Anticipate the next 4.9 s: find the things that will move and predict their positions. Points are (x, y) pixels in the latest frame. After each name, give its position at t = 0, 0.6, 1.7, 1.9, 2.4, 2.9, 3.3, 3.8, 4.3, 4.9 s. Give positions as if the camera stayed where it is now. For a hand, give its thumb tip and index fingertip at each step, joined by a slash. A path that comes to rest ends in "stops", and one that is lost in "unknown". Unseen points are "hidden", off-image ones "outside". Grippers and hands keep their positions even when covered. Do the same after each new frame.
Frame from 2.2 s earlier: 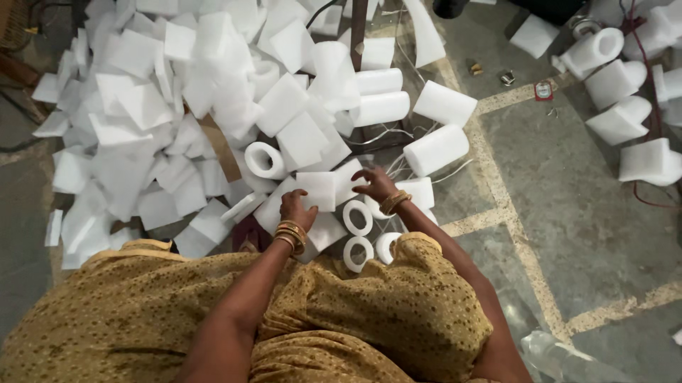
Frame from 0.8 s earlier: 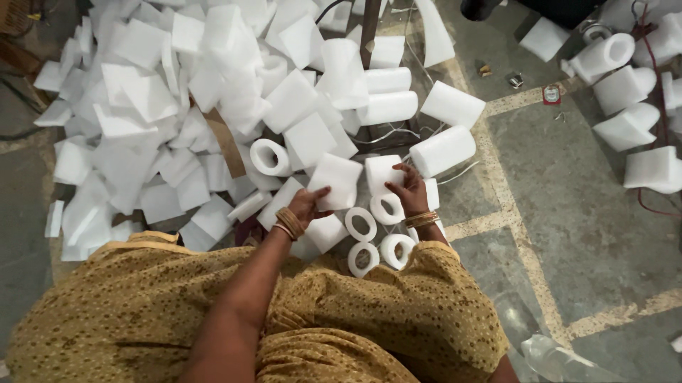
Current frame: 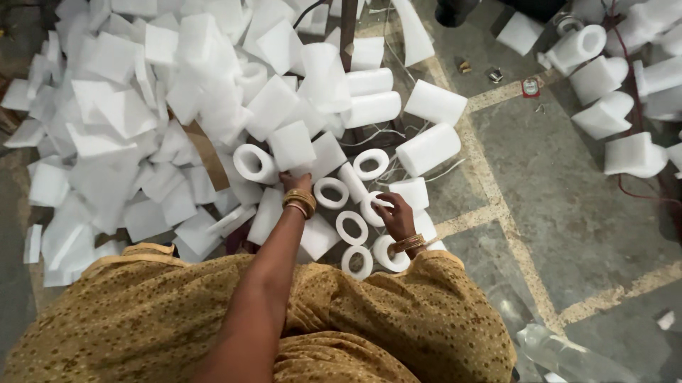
white foam square: (292, 146) (285, 146) (276, 158) (276, 158) (276, 158) (276, 158) (276, 158) (276, 158) (276, 158) hidden
long white foam tube: (326, 155) (326, 155) (355, 197) (378, 197) (374, 205) stops
long white foam tube: (266, 216) (266, 216) (266, 216) (266, 216) (276, 215) (282, 205) (326, 218) (339, 203) (342, 182) (342, 182)
left hand: (306, 175)/(286, 174) (301, 165)/(298, 168) (345, 196)/(337, 187) (337, 195)/(321, 183) (271, 199)/(249, 193) (296, 224)/(259, 195) (322, 244)/(312, 200) (303, 229)/(299, 188) (272, 192)/(260, 168) (253, 169)/(239, 169)
right hand: (376, 205)/(378, 196) (380, 201)/(383, 193) (361, 210)/(385, 182) (362, 203)/(394, 181) (370, 200)/(380, 186) (358, 211)/(362, 200) (339, 234)/(344, 214) (346, 220)/(348, 207) (361, 267)/(358, 252) (365, 234)/(368, 222)

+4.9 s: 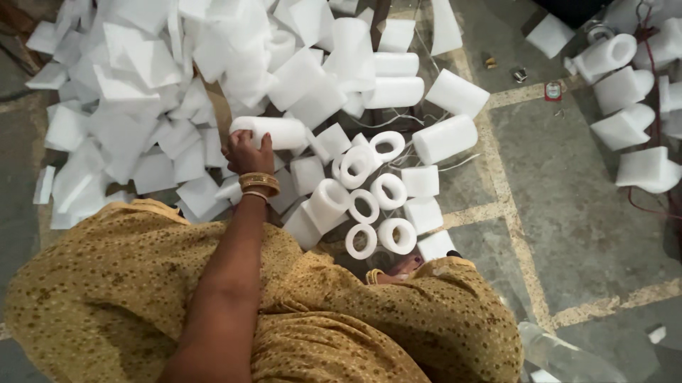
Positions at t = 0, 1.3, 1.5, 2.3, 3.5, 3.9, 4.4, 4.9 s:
long white foam tube: (269, 133) (408, 192) (379, 194) (368, 199) hidden hidden (347, 198) (347, 198)
long white foam tube: (444, 139) (444, 139) (444, 139) (456, 136) (420, 196) (422, 203) (394, 194) (394, 194)
left hand: (269, 137)/(255, 135) (388, 196)/(386, 195) (374, 191)/(368, 193) (372, 214)/(369, 190) (409, 204)/(398, 174) (402, 206)/(398, 177) (333, 148)/(323, 128) (266, 186)/(246, 171)
right hand: (375, 217)/(379, 206) (445, 192)/(437, 187) (441, 188)/(432, 187) (432, 154)/(424, 150) (438, 210)/(435, 199) (458, 220)/(442, 207) (422, 215)/(431, 220) (412, 227)/(428, 217)

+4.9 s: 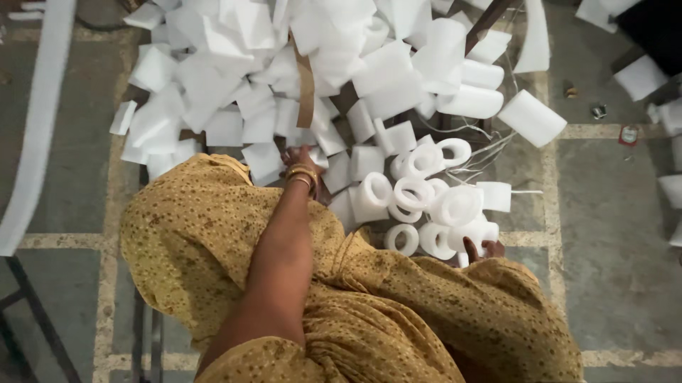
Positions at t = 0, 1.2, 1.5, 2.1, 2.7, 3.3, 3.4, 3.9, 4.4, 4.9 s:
white foam square: (306, 160) (489, 169) (517, 199) (534, 199) (520, 187) (562, 124) (571, 112) (581, 93) (577, 96) (537, 127)
short white foam tube: (473, 234) (583, 183) (566, 206) (615, 191) (580, 180) (634, 100) (650, 87) (661, 67) (668, 71) (607, 113)
left hand: (323, 166)/(307, 147) (481, 142)/(489, 133) (517, 155)/(542, 159) (535, 149)/(559, 163) (518, 138)/(541, 151) (538, 58)/(588, 92) (547, 44)/(597, 81) (552, 22)/(608, 62) (549, 23)/(605, 66) (527, 63)/(570, 89)
right hand: (460, 240)/(477, 234) (539, 225)/(623, 144) (531, 250)/(628, 165) (572, 220)/(664, 166) (540, 209)/(630, 153) (596, 130)/outside (608, 116)/outside (614, 95)/outside (620, 95)/outside (567, 145)/(674, 72)

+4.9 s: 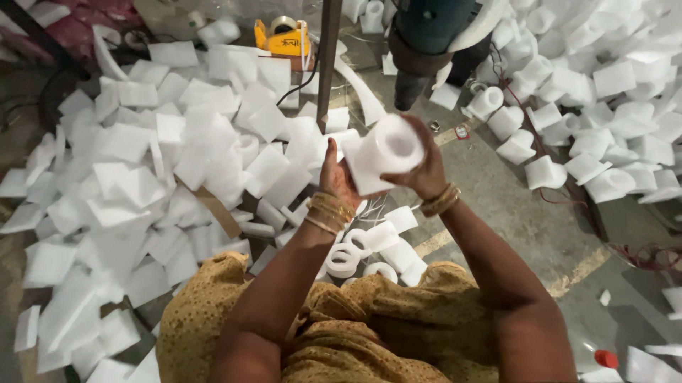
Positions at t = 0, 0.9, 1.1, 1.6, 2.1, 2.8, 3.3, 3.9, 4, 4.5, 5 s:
white foam square: (367, 170) (371, 207) (369, 212) (362, 226) (360, 228) (354, 232) (352, 224) (348, 220) (346, 220) (430, 202) hidden
short white foam tube: (392, 149) (403, 215) (405, 214) (395, 225) (392, 237) (385, 238) (381, 236) (379, 232) (376, 231) (452, 194) hidden
left hand: (334, 137)/(371, 140) (357, 220)/(369, 183) (352, 215)/(369, 173) (350, 211)/(366, 168) (351, 197)/(375, 170) (347, 191)/(379, 175) (354, 228)/(371, 173) (355, 230)/(361, 165) (351, 221)/(356, 166) (260, 188)/(255, 188) (270, 214)/(257, 214)
right hand: (383, 177)/(407, 117) (405, 228)/(417, 184) (411, 219)/(419, 180) (407, 223)/(405, 188) (397, 256)/(400, 215) (390, 269)/(386, 241) (377, 276)/(372, 257) (378, 229)/(379, 196) (376, 225)/(376, 195) (446, 215)/(442, 205) (476, 203)/(474, 195)

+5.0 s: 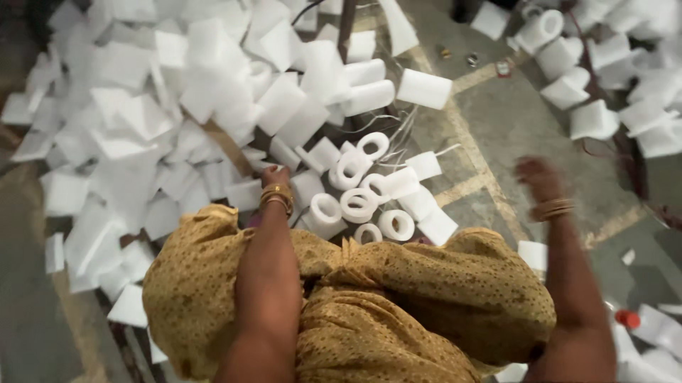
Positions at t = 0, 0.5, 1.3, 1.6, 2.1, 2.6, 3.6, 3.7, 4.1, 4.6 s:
white foam square: (244, 195) (244, 195) (286, 165) (299, 156) (362, 165) (401, 165) (428, 167) (431, 168) (440, 177) (424, 179)
short white foam tube: (418, 203) (418, 203) (418, 203) (418, 203) (420, 203) (476, 167) (475, 163) (479, 165) (483, 164) (462, 175)
left hand: (287, 163)/(274, 162) (301, 159)/(274, 144) (279, 168)/(257, 164) (289, 155)/(288, 155) (344, 160)/(347, 155) (380, 158)/(385, 139) (415, 167)/(424, 159) (418, 169)/(427, 165) (418, 180)/(434, 173) (394, 150)/(429, 146)
right hand: (519, 165)/(518, 156) (431, 238)/(440, 217) (437, 246)/(450, 223) (431, 217)/(450, 192) (413, 214)/(428, 188) (476, 174)/(483, 151) (441, 195)/(482, 138) (446, 194)/(492, 133) (454, 190)/(499, 128) (441, 209)/(481, 127)

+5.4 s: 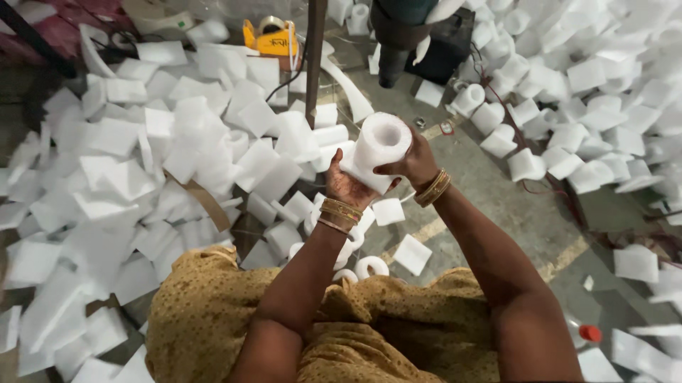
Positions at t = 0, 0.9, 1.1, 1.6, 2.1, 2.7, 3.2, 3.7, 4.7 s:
white foam square: (365, 168) (361, 134) (361, 134) (357, 143) (343, 184) (346, 201) (343, 202) (340, 204) (325, 210)
short white foam tube: (383, 144) (382, 96) (382, 96) (377, 115) (374, 174) (375, 201) (372, 199) (369, 199) (355, 202)
left hand: (337, 150)/(371, 142) (327, 110)/(368, 104) (327, 109)/(369, 103) (326, 122)/(365, 112) (324, 167)/(334, 142) (334, 186)/(343, 148) (318, 188)/(331, 147) (318, 182)/(330, 152) (317, 178)/(333, 164)
right hand: (375, 173)/(384, 124) (368, 126)/(382, 77) (369, 126)/(384, 76) (364, 145)/(384, 94) (369, 210)/(383, 147) (374, 226)/(380, 176) (374, 218)/(378, 170) (371, 208)/(373, 173) (370, 190)/(354, 167)

